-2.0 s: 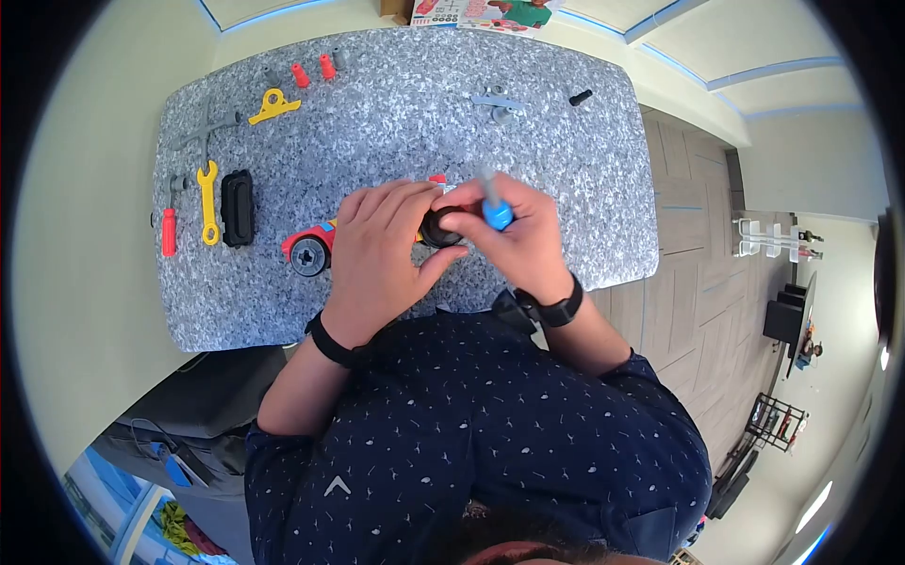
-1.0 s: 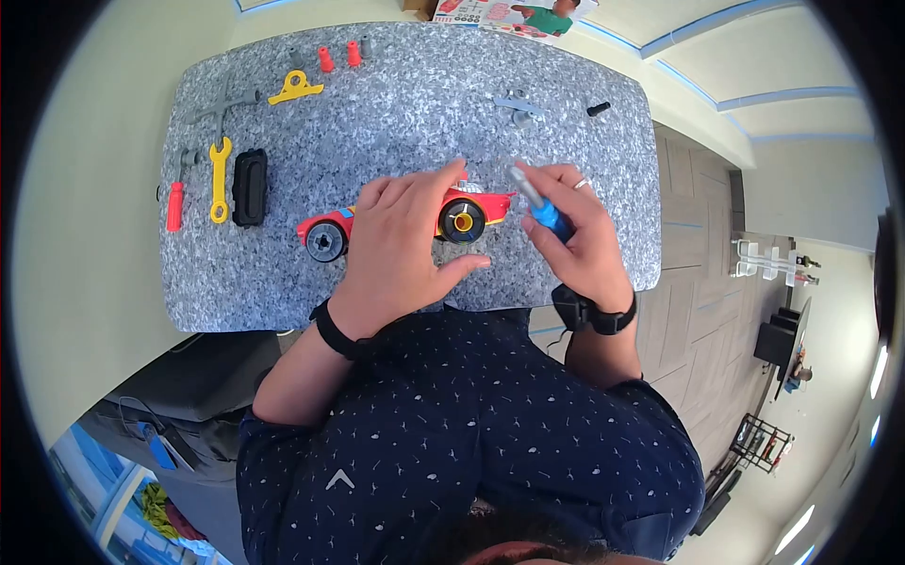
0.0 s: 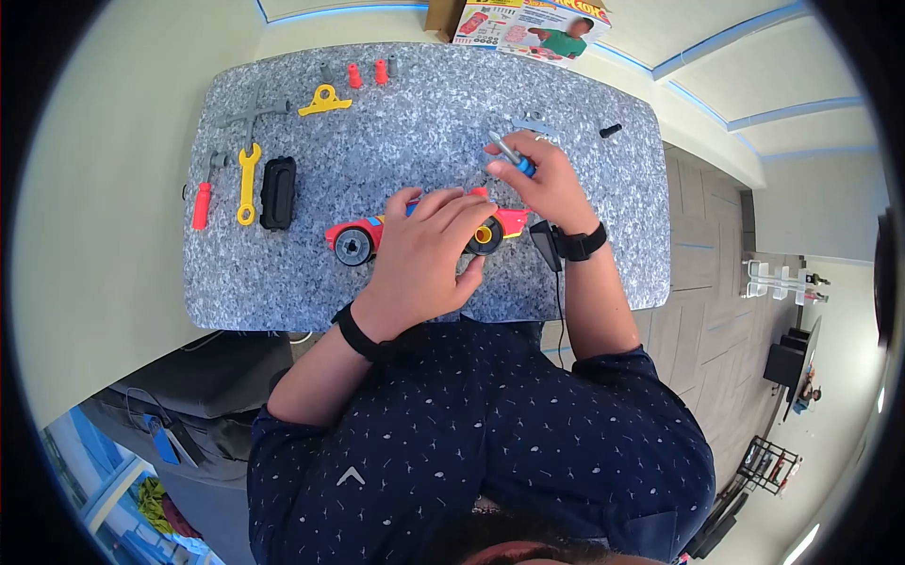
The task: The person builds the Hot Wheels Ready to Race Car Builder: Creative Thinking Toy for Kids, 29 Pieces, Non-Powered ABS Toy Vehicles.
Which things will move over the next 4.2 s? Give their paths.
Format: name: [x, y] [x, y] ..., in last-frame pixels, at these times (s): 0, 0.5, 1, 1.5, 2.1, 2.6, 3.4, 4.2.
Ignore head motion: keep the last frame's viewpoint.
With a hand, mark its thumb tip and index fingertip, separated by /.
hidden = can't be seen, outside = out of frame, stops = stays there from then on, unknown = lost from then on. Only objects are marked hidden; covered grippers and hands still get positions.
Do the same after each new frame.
blue-handled toy screwdriver: [518, 160] [560, 173] [599, 143] [626, 149] [524, 232] [525, 226] [519, 240] [517, 235]
black toy bolt: [609, 130] [609, 130] [610, 120] [584, 150] [496, 228] [500, 230] hidden [502, 237]
right hand: [493, 165]/[492, 152] [532, 173]/[529, 169] [585, 142]/[600, 122] [590, 141]/[591, 133] [488, 243]/[497, 214] [494, 253]/[488, 203] [519, 255]/[526, 236] [517, 246]/[492, 192]

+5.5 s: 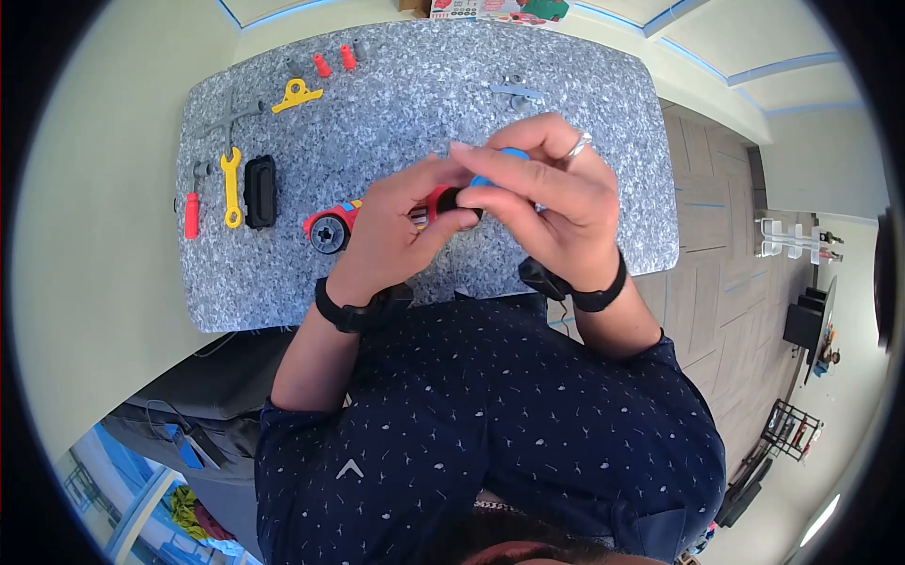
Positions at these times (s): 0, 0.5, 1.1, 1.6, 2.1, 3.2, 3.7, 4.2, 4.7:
red and yellow toy car: [403, 215] [404, 216] [402, 216] [403, 211] [413, 243] [444, 173] [447, 159] [290, 144] [304, 144]
blue-handled toy screwdriver: [488, 175] [475, 193] [472, 183] [534, 188] [526, 240] [558, 185] [541, 88] [541, 79] [581, 85]
black toy bolt: [450, 201] hidden hidden [457, 203] [465, 269] hidden hidden hidden hidden
black toy wheel: [458, 208] [459, 214] [460, 214] [457, 206] [463, 266] [486, 208] [491, 192] [224, 128] [235, 133]
gray toy bumper piece: [515, 89] [515, 89] [515, 89] [515, 89] [515, 89] [515, 89] [515, 89] [527, 76] [557, 79]
left hand: [465, 216]/[477, 176] [465, 215]/[472, 175] [465, 210]/[473, 178] [473, 219]/[481, 166] [337, 268]/[324, 230] [395, 223]/[369, 147] [417, 204]/[402, 126] [281, 196]/[305, 147] [294, 181]/[309, 139]
right hand: [461, 212]/[454, 155] [447, 203]/[427, 140] [464, 186]/[453, 140] [505, 199]/[500, 160] [496, 268]/[498, 230] [531, 191]/[537, 165] [532, 92]/[522, 76] [529, 86]/[518, 72] [569, 90]/[569, 81]

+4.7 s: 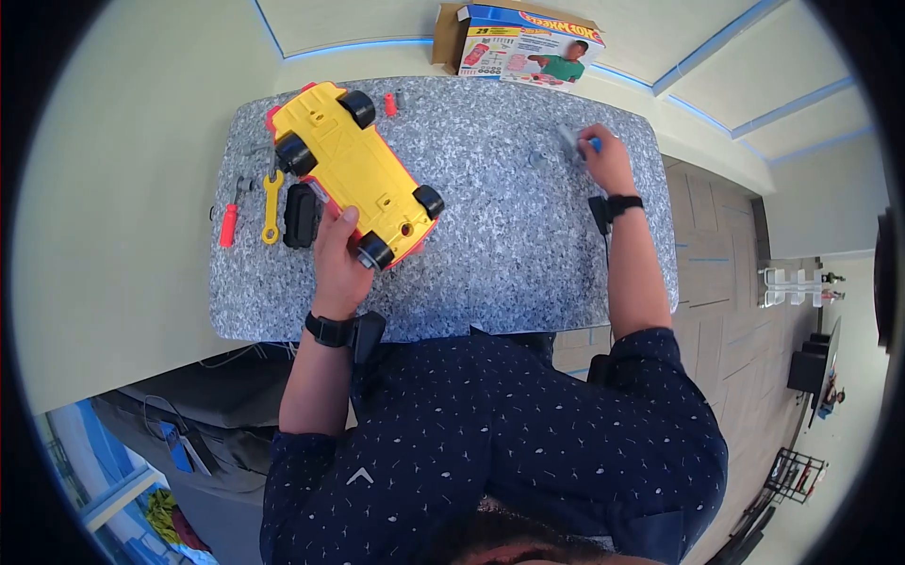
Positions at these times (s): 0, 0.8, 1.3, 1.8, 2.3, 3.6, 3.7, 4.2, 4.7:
red and yellow toy car: [355, 175] [389, 189] [361, 183] [377, 184] [402, 193] [383, 188] [380, 188] [373, 185] [379, 179]
blue-handled toy screwdriver: [591, 144] [549, 223] [507, 294] [495, 273] [481, 249] [501, 235] [497, 229] [483, 233] [487, 247]
black toy wheel: [296, 154] [332, 162] [302, 162] [321, 160] [358, 169] [335, 169] [330, 168] [332, 162] [349, 162]
gray toy bumper piece: [570, 138] [443, 259] [473, 283] [450, 301] [441, 259] [435, 244] [431, 242] stops
left hand: [345, 205]/[357, 172] [379, 216]/[394, 189] [349, 205]/[366, 177] [370, 215]/[381, 189] [404, 228]/[406, 197] [382, 216]/[388, 191] [376, 212]/[383, 188] [386, 217]/[368, 183] [403, 225]/[373, 184]
right hand: [580, 149]/[581, 141] [465, 248]/[463, 237] [499, 303]/[480, 289] [466, 305]/[459, 293] [451, 253]/[459, 241] [498, 217]/[496, 192] [525, 212]/[522, 189] [497, 244]/[495, 224] [493, 247]/[502, 212]

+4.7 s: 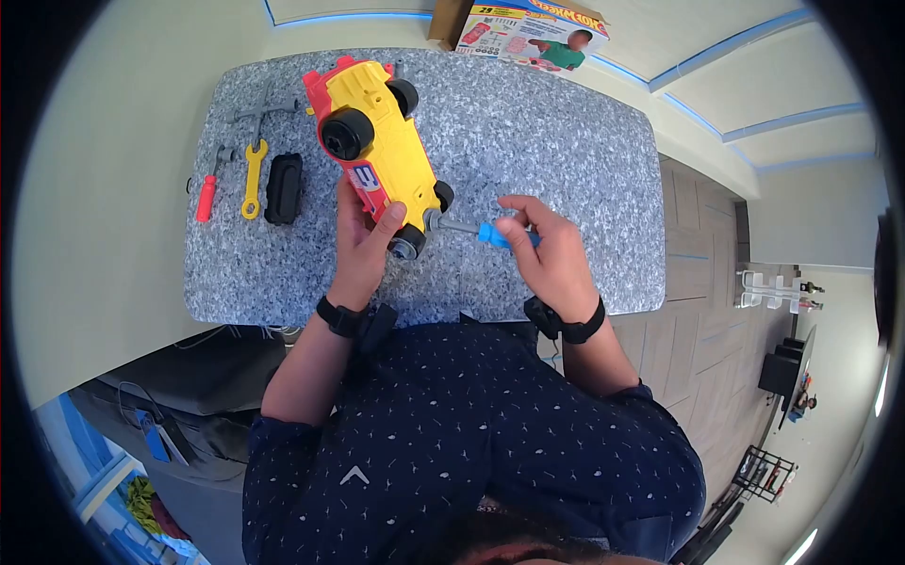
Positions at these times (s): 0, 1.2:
right hand: [495, 233]/[506, 197] [484, 249]/[489, 224]

